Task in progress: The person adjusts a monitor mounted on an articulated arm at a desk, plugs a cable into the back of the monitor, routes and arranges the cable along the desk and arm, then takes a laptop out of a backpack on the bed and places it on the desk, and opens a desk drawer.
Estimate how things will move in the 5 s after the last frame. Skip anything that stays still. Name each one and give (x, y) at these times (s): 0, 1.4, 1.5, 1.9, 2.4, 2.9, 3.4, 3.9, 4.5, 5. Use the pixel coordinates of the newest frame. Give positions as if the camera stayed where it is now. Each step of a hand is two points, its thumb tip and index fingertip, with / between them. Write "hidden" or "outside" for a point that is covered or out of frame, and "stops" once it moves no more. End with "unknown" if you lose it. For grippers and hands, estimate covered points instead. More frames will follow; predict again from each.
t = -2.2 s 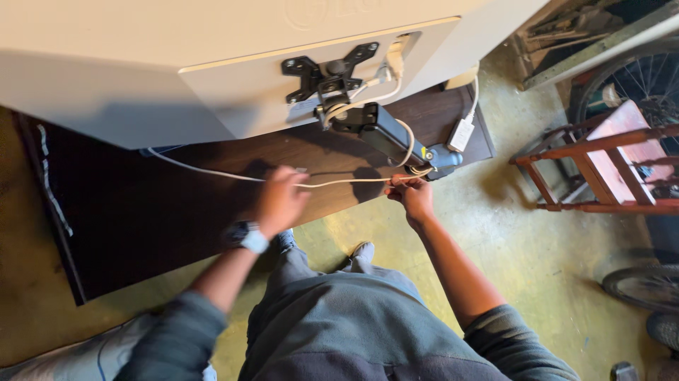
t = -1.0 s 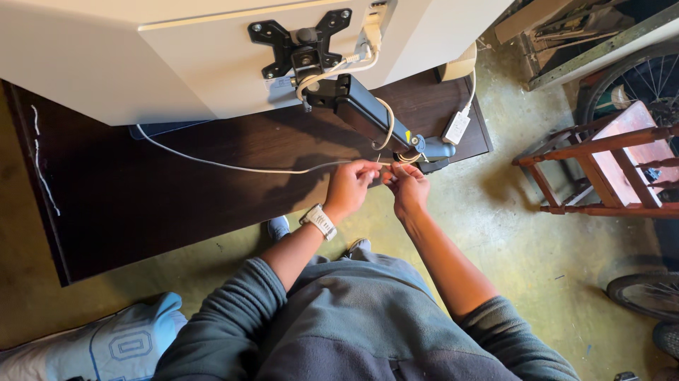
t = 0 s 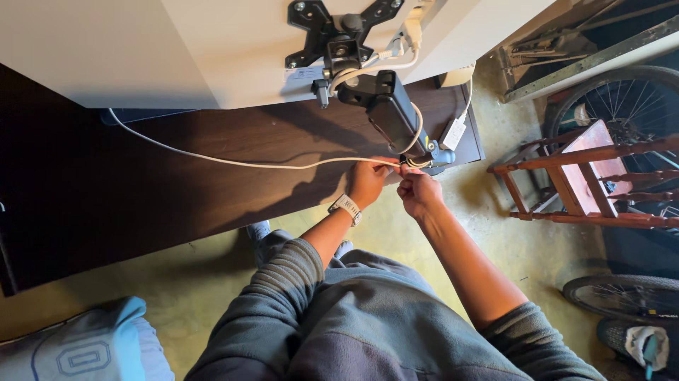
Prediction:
left hand: (390, 167)/(396, 164) (398, 168)/(409, 162) (400, 168)/(409, 161) (402, 163)/(406, 159) (403, 161)/(406, 159) (405, 156)/(408, 154) (404, 156)/(406, 153) (410, 157)/(412, 155) (407, 162)/(407, 158) (402, 159)/(397, 155)
right hand: (404, 172)/(408, 167) (422, 166)/(420, 167) (422, 165)/(421, 166) (427, 162)/(424, 165) (424, 160)/(419, 163) (423, 166)/(418, 169) (422, 167)/(420, 168) (420, 166)/(418, 165) (418, 163)/(426, 167) (417, 159)/(425, 159)

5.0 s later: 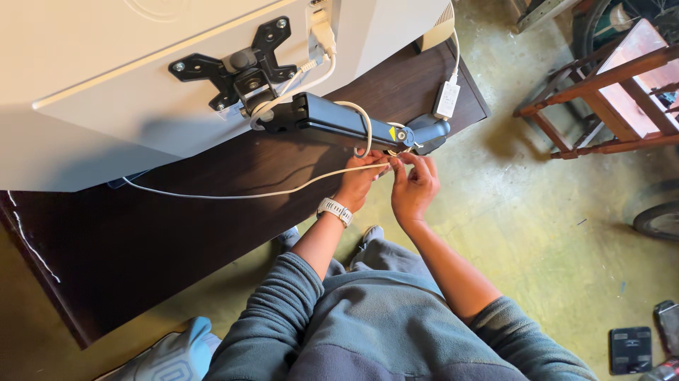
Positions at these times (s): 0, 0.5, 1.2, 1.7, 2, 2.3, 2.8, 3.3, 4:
white monitor cable: (255, 196) (254, 195) (255, 188) (252, 180) (254, 177) (255, 178) (236, 178) (239, 181) (243, 177)
left hand: (386, 161)/(381, 158) (381, 164)/(378, 158) (377, 168)/(372, 160) (369, 167)/(366, 159) (371, 168)/(372, 161) (372, 166)/(373, 160) (370, 147)/(367, 140) (368, 161)/(371, 153) (369, 139)/(367, 142)
right hand: (393, 159)/(402, 157) (388, 161)/(394, 157) (389, 166)/(388, 162) (388, 168)/(386, 164) (385, 166)/(384, 160) (384, 165)/(392, 156) (384, 149)/(382, 139) (379, 156)/(374, 152) (374, 140)/(379, 134)

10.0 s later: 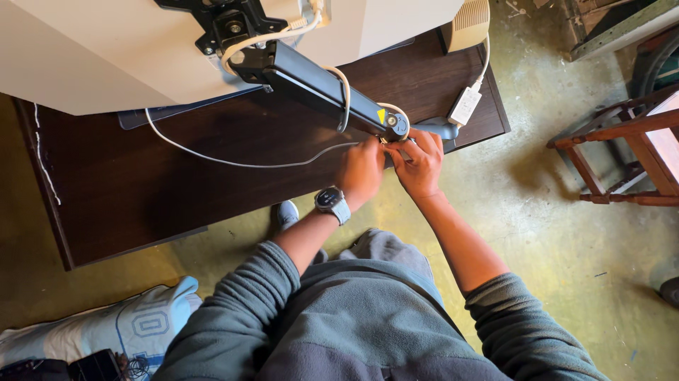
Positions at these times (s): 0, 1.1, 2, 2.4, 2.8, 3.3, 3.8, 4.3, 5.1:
white monitor cable: (260, 166) (230, 160) outside (116, 134) (157, 149) (77, 133) outside outside hidden
white twist tie: (383, 141) (376, 153) hidden hidden hidden hidden hidden hidden hidden
left hand: (379, 149)/(376, 151) (354, 172)/(356, 185) (58, 240)/(64, 238) (82, 131)/(84, 127) (140, 103)/(144, 98) (151, 117)/(157, 110) (62, 121)/(46, 99) outside outside
right hand: (386, 149)/(392, 144) (380, 160)/(384, 151) (164, 193)/(174, 175) (232, 162)/(240, 167) (256, 181)/(261, 186) (248, 193)/(255, 197) (209, 172)/(208, 179) (80, 174)/(91, 181) outside

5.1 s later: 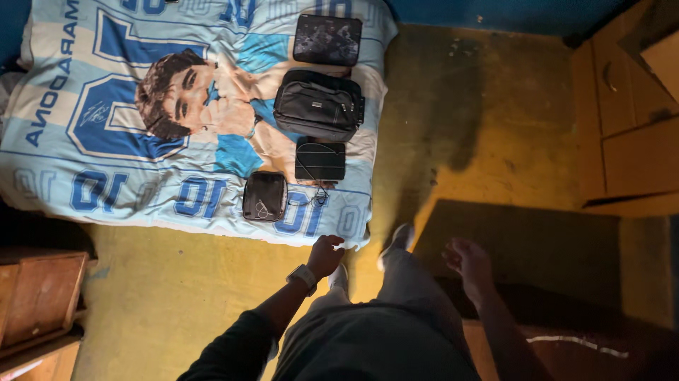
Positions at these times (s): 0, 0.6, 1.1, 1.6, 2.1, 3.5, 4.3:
left hand: (343, 250)/(342, 241) (397, 181)/(393, 175) (413, 133)/(406, 132) (409, 83)/(402, 86) (393, 64)/(389, 68) (378, 42)/(379, 46) (379, 19)/(381, 27)
right hand: (460, 244)/(454, 242) (524, 147)/(518, 146) (489, 71)/(483, 74) (448, 4)/(443, 7) outside (375, 22)/(378, 25) (378, 18)/(382, 19)

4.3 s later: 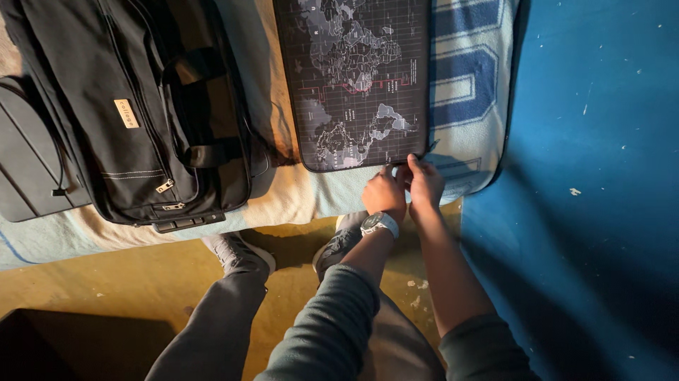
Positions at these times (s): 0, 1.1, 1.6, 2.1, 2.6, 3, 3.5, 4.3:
world-map laptop sleeve: (355, 74) (391, 117) (396, 119) (383, 105) (353, 76) (353, 76) (403, 73) (420, 80)
dark Apple laptop: hidden hidden hidden hidden hidden hidden (366, 94) (382, 98)
left hand: (402, 168)/(392, 174) (374, 232)/(370, 235) (357, 217)/(353, 218) (260, 74)/(253, 76) outside outside (299, 184)/(299, 177) (337, 68)/(318, 39)
right hand: (411, 158)/(411, 165) (479, 168)/(474, 174) (401, 203)/(416, 196) (387, 196)/(406, 195) (353, 175)/(376, 175) (364, 177)/(372, 182) (550, 117)/(548, 106) (435, 141)/(424, 150)

